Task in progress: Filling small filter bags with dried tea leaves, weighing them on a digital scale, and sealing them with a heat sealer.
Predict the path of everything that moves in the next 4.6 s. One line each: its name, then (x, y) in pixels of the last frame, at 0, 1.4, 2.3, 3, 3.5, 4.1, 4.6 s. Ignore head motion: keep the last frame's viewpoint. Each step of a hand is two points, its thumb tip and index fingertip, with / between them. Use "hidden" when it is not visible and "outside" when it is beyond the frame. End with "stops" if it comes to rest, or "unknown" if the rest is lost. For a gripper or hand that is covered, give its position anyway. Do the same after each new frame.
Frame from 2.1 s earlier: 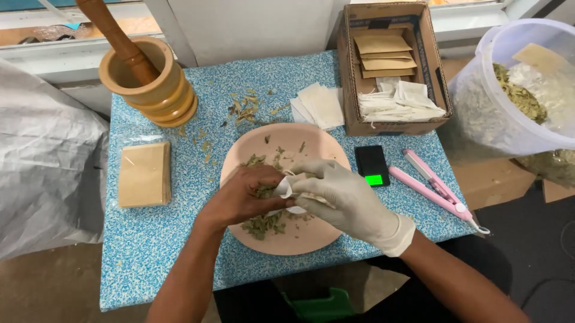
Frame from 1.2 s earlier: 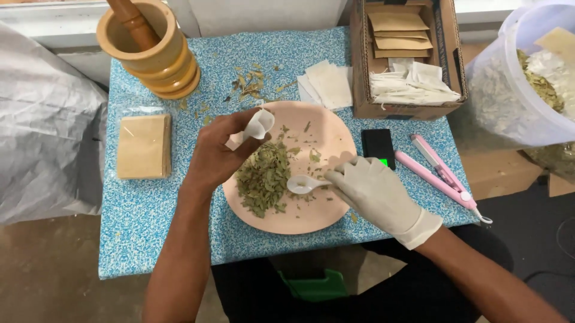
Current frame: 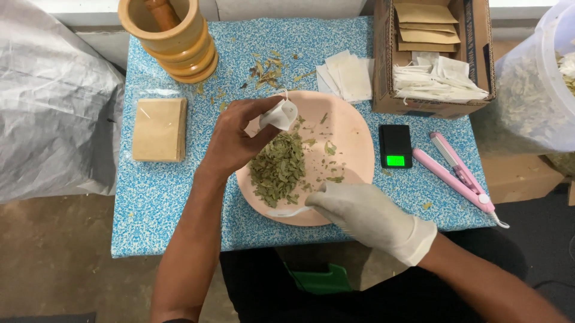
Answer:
white filter tea bag: (280, 116) (292, 131) (302, 147) (303, 147) (301, 139) stops
white plastic spoon: (296, 212) (344, 156) (339, 131) (335, 126) (364, 151) (317, 172) (342, 154)
left hand: (278, 122)/(280, 92) (287, 145)/(295, 114) (304, 160)/(313, 129) (306, 159)/(307, 136) (304, 153)/(303, 127) (302, 151)/(306, 122) (302, 153)/(309, 123)
right hand: (317, 203)/(312, 203) (370, 160)/(367, 154) (375, 132)/(365, 129) (370, 133)/(362, 118) (393, 144)/(393, 151) (334, 171)/(340, 170) (366, 154)/(360, 153)

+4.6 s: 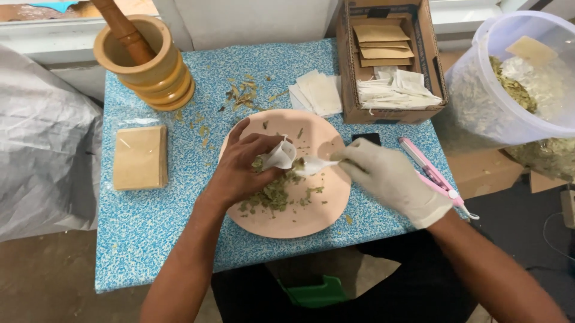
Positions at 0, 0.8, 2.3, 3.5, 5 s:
white filter tea bag: (280, 156) (284, 161) (253, 139) (240, 132) (251, 165)
white plastic spoon: (319, 165) (321, 144) (329, 160) (284, 110) (314, 169)
left hand: (282, 168)/(285, 139) (289, 174)/(290, 144) (262, 149)/(255, 121) (251, 141)/(244, 116) (259, 179)/(254, 149)
right hand: (341, 163)/(336, 162) (356, 138)/(343, 130) (349, 161)/(346, 160) (305, 106)/(298, 110) (336, 167)/(328, 163)

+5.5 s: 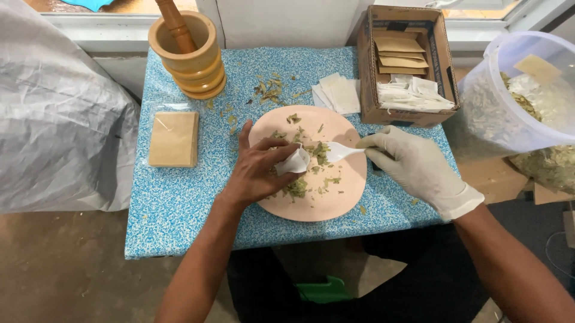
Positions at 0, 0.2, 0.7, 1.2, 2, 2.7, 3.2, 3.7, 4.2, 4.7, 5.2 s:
white filter tea bag: (294, 161) (293, 162) (292, 161) (291, 161) (275, 142) (283, 151) (287, 159) (287, 158) (287, 148) (282, 142) (273, 127)
white plastic spoon: (343, 151) (341, 149) (330, 140) (325, 140) (323, 196) (329, 163) (325, 136) (321, 136) (325, 182) (313, 184) (312, 183)
left hand: (296, 174)/(298, 147) (296, 174)/(299, 147) (296, 172)/(296, 146) (300, 171)/(297, 145) (283, 152)/(276, 126) (290, 164)/(285, 135) (294, 172)/(292, 141) (295, 168)/(291, 142) (297, 161)/(289, 133) (290, 151)/(282, 127) (283, 136)/(277, 115)
right hand: (369, 151)/(360, 144) (366, 149)/(358, 142) (357, 141)/(346, 132) (351, 142)/(344, 136) (342, 190)/(338, 188) (352, 162)/(346, 159) (353, 134)/(338, 125) (362, 129)/(343, 126) (345, 180)/(345, 178) (325, 185)/(324, 168) (337, 191)/(331, 165)

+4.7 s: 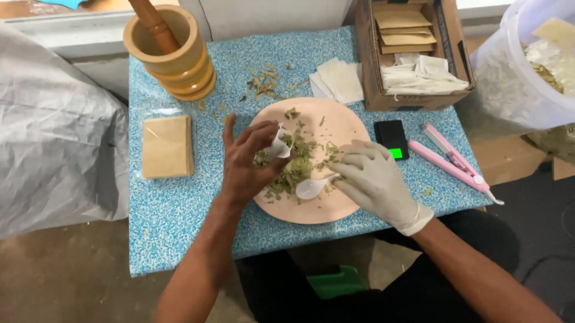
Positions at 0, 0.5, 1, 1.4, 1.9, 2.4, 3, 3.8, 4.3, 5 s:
white filter tea bag: (281, 144) (271, 129) (279, 130) (279, 132) (275, 130) (273, 127) (262, 132) (248, 131) (248, 131) (257, 134)
white plastic spoon: (319, 184) (318, 184) (320, 183) (321, 183) (319, 183) (319, 184) (321, 185) (337, 175) (337, 128) (324, 142)
left hand: (291, 153)/(280, 128) (282, 137)/(274, 115) (286, 141)/(276, 119) (287, 142)/(277, 117) (287, 144)/(275, 115) (284, 136)/(272, 109) (274, 142)/(258, 118) (262, 134)/(240, 116) (261, 135)/(240, 116) (273, 144)/(254, 123)
right hand: (332, 184)/(329, 167) (344, 191)/(336, 163) (343, 188)/(334, 152) (343, 187)/(332, 154) (337, 185)/(328, 158) (350, 188)/(330, 162) (335, 181)/(332, 168) (375, 151)/(382, 168) (370, 113)/(369, 125) (354, 135)/(348, 129)

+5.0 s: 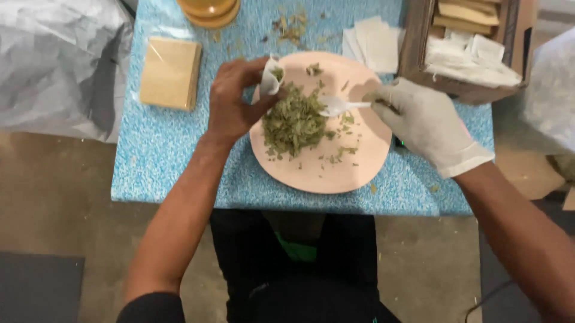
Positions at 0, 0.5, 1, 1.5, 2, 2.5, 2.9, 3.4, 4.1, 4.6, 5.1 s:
white filter tea bag: (270, 77) (288, 95) (289, 99) (281, 81) (321, 92) (326, 96) (324, 98) (331, 94) (440, 104) (344, 117) (296, 93)
white plastic spoon: (341, 106) (355, 85) (331, 74) (325, 144) stops
left hand: (285, 93)/(270, 64) (301, 113)/(292, 84) (300, 113)/(293, 82) (294, 96)/(285, 59) (331, 104)/(326, 64) (313, 95)/(317, 90) (314, 90)/(318, 87) (310, 96)/(313, 93) (269, 63)/(277, 53) (337, 118)/(337, 114) (286, 85)/(281, 80)
right hand: (376, 105)/(371, 98) (396, 87)/(387, 72) (344, 61)/(383, 73) (353, 141)/(353, 141) (325, 102)/(333, 99) (347, 98)/(350, 84) (344, 99)/(343, 86) (339, 104)/(346, 87) (451, 110)/(455, 102) (359, 121)/(356, 106) (450, 172)/(480, 139)

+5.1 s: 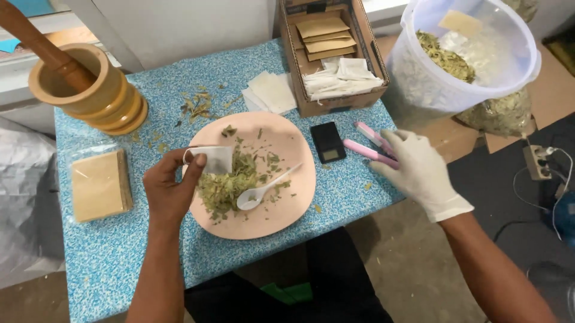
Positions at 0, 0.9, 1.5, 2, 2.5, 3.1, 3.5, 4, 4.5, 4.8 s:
white filter tea bag: (213, 160) (194, 148) (189, 149) (189, 149) (189, 149) (187, 148) (200, 150) stops
pink heat sealer iron: (385, 153) (373, 145) stops
left hand: (201, 157)/(196, 155) (180, 145)/(177, 142) (174, 144)/(175, 143) (171, 145)/(174, 144) (171, 146)/(174, 144) (170, 143)/(171, 142) (186, 145)/(185, 143) (188, 145)/(189, 143) (185, 147)/(187, 144) (183, 147)/(187, 145)
right hand: (370, 168)/(380, 132) (322, 145)/(310, 145) (252, 156)/(252, 153) (255, 155)/(262, 149) (234, 129)/(240, 118) (282, 118)/(276, 112) (356, 152)/(340, 144) (355, 151)/(339, 148) (293, 164)/(285, 151) (271, 185)/(272, 173)

